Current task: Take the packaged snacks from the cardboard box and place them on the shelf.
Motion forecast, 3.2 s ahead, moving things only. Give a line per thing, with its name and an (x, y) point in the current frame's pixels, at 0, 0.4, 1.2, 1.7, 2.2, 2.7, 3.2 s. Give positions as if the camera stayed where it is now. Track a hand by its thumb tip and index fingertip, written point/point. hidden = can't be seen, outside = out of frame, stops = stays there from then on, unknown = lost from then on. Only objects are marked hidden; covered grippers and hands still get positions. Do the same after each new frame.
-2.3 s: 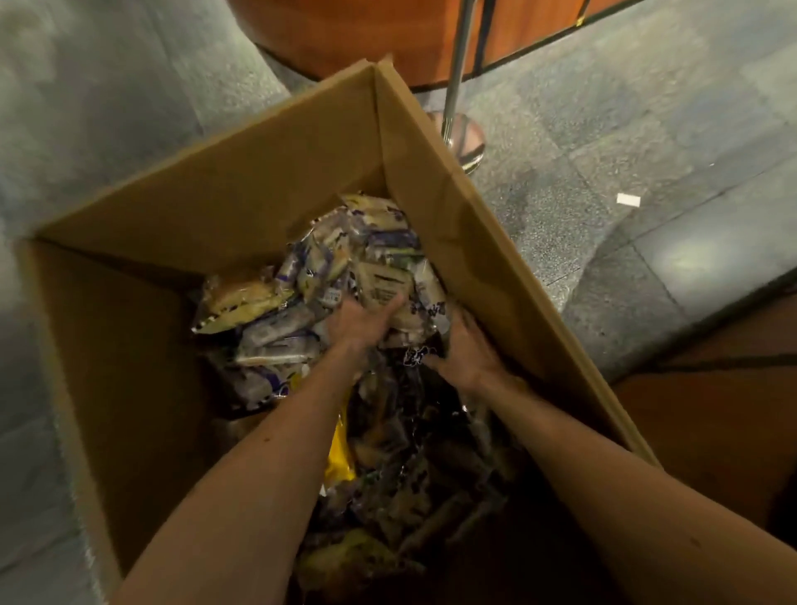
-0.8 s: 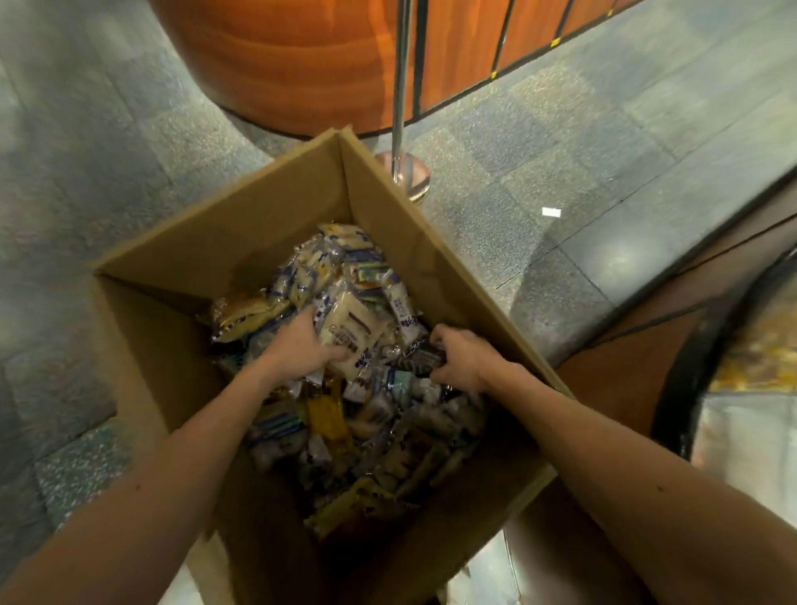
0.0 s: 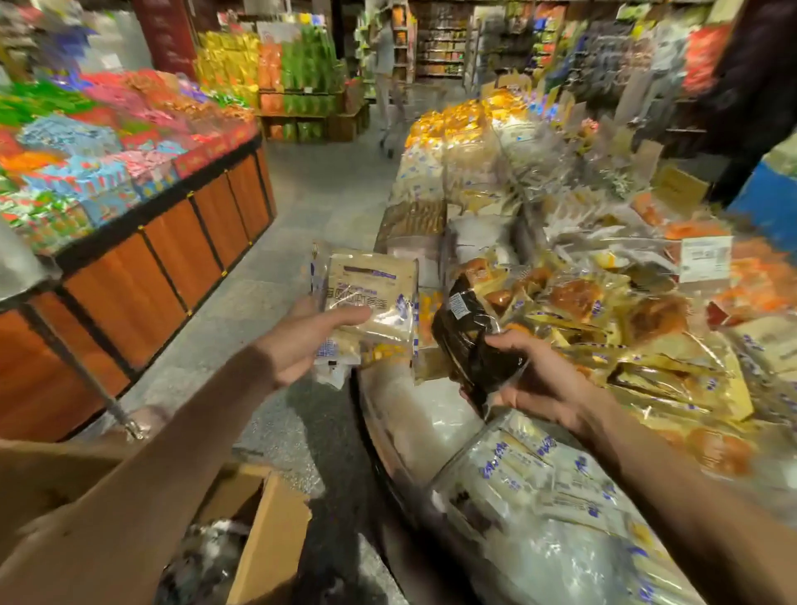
beige toast packet: (369, 297) (576, 341) (756, 424) outside outside outside outside
dark brown snack packet: (473, 343) (647, 393) outside outside outside outside outside
small white and blue bread packet: (334, 359) (524, 378) (711, 462) hidden hidden hidden hidden
long white and blue bread packet: hidden hidden (747, 492) outside outside outside outside
left hand: (379, 311)/(353, 296) (587, 350)/(543, 324) (793, 411)/(673, 390) outside outside outside outside
right hand: (486, 345)/(460, 348) (652, 384)/(628, 377) outside/(765, 448) outside outside outside outside

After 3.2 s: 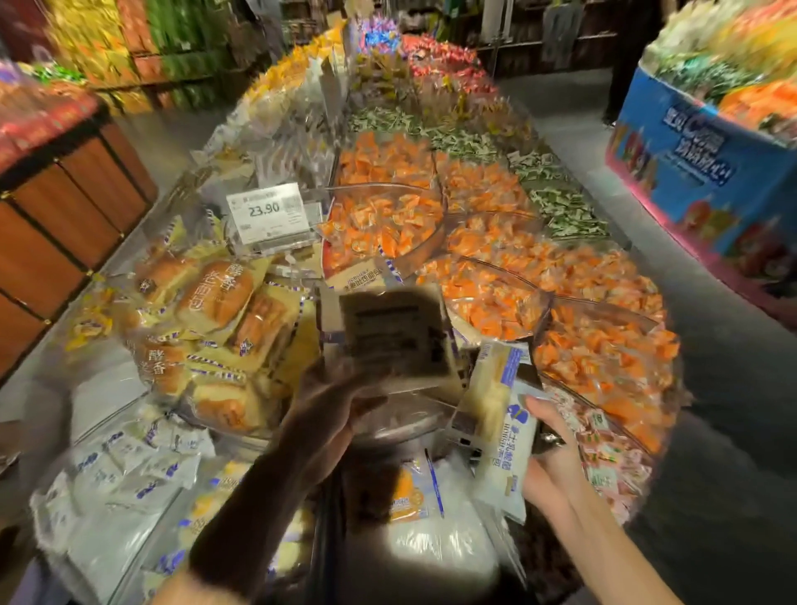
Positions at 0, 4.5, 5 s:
beige toast packet: (389, 334) (370, 345) (370, 345)
dark brown snack packet: (538, 418) (192, 519) (198, 507)
small white and blue bread packet: hidden (104, 478) (55, 526)
small white and blue bread packet: (486, 393) (134, 554) (147, 532)
long white and blue bread packet: (511, 447) outside (203, 598)
left hand: (396, 375)/(385, 348) (53, 509)/(97, 484) (10, 558)/(54, 538)
right hand: (540, 429)/(494, 397) (173, 554)/(163, 538) (193, 531)/(177, 514)

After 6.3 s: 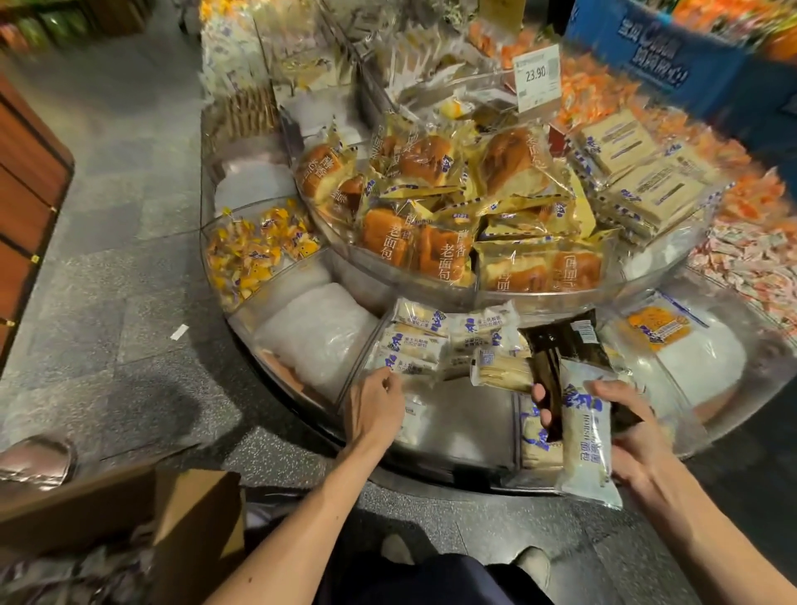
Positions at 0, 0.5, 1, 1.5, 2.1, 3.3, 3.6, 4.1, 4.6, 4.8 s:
dark brown snack packet: (567, 359) (564, 363) (561, 372) (602, 383) (599, 385) (574, 394) (573, 400) (539, 388) (441, 348) (434, 335)
small white and blue bread packet: (502, 371) (500, 381) (483, 397) (473, 393) (483, 386) (475, 382) stops
long white and blue bread packet: (585, 433) (589, 442) (593, 451) (623, 457) (621, 457) (465, 417) (464, 439) (458, 442) stops
left hand: (390, 370)/(395, 372) (427, 375)/(446, 342) (466, 410)/(479, 375) (462, 393)/(453, 374) (469, 380)/(458, 367) (467, 415)/(448, 400) (471, 440)/(459, 413) (497, 393)/(481, 375) (452, 322)/(438, 324) (430, 288)/(420, 304)
right hand: (560, 384)/(513, 371) (561, 387)/(516, 374) (564, 398)/(521, 383) (599, 405)/(555, 387) (614, 414)/(564, 392) (566, 392)/(531, 380) (567, 400)/(528, 388) (555, 357)/(512, 366) (486, 343)/(491, 310) (468, 313)/(470, 295)

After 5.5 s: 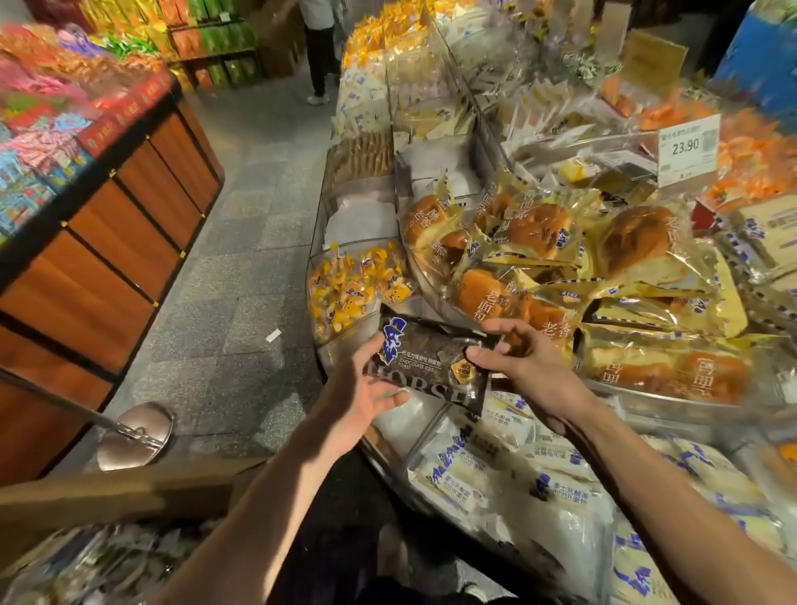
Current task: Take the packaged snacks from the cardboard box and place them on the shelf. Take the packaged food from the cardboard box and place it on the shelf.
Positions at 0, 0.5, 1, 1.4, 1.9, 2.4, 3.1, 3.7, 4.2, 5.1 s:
dark brown snack packet: (430, 362) (389, 377) (405, 372) (425, 346) stops
beige toast packet: hidden hidden hidden hidden hidden hidden hidden hidden outside (13, 556)
round golden cake in clear wrapper: hidden hidden hidden hidden hidden hidden hidden (121, 578) (118, 577) (109, 455)
left hand: (379, 338)/(383, 335) (360, 358)/(363, 365) (389, 352)/(377, 338) (410, 336)/(416, 322) (410, 335)/(413, 319) (193, 397)/(185, 412) outside outside outside (0, 489)/(9, 489)
right hand: (470, 351)/(477, 326) (403, 367)/(430, 380) (415, 389)/(451, 365) (413, 365)/(433, 352) (419, 367)/(431, 351) (234, 430)/(253, 433) (118, 599)/(109, 566) outside/(123, 548) (129, 573)/(124, 558) (109, 450)/(143, 450)

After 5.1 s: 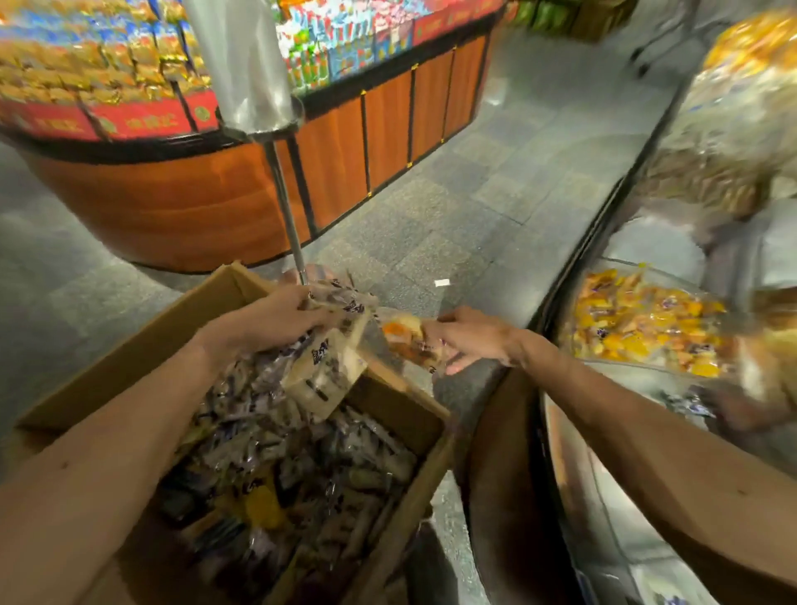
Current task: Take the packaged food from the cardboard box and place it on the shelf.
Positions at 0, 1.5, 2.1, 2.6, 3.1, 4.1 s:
beige toast packet: (324, 372) outside outside outside outside hidden
beige toast packet: (339, 312) outside outside outside outside hidden
round golden cake in clear wrapper: (411, 341) outside outside outside hidden hidden
left hand: (342, 313)/(343, 316) outside outside outside unknown
right hand: (421, 340)/(426, 352) outside outside outside unknown

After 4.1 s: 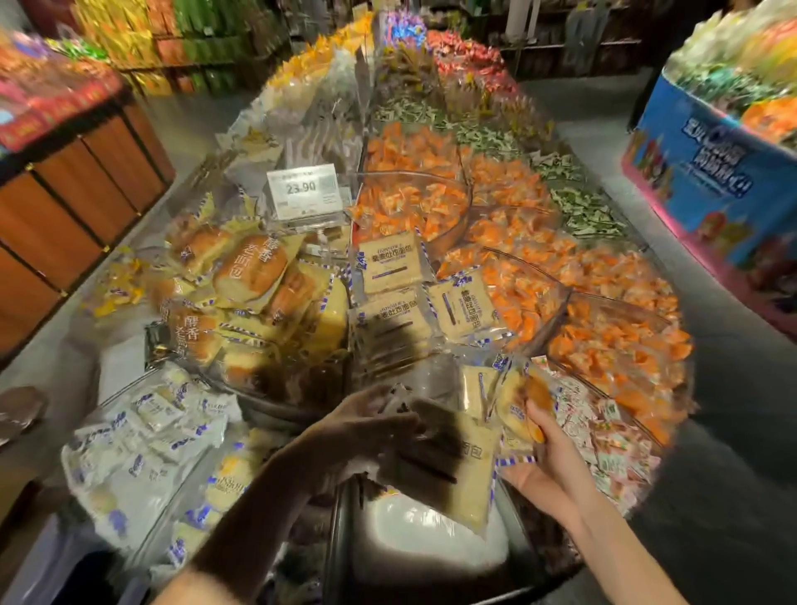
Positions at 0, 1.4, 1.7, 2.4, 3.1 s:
beige toast packet: (442, 464) hidden (394, 319) (390, 309) (390, 309)
beige toast packet: (479, 393) (499, 371) (489, 379) (425, 470) (396, 371)
beige toast packet: hidden hidden hidden (464, 427) (493, 422)
round golden cake in clear wrapper: (523, 402) (541, 358) (532, 360) (504, 453) (532, 409)
right hand: (514, 415)/(486, 401) (528, 361)/(507, 357) (519, 363)/(496, 358) (494, 470)/(473, 448) (522, 417)/(499, 406)

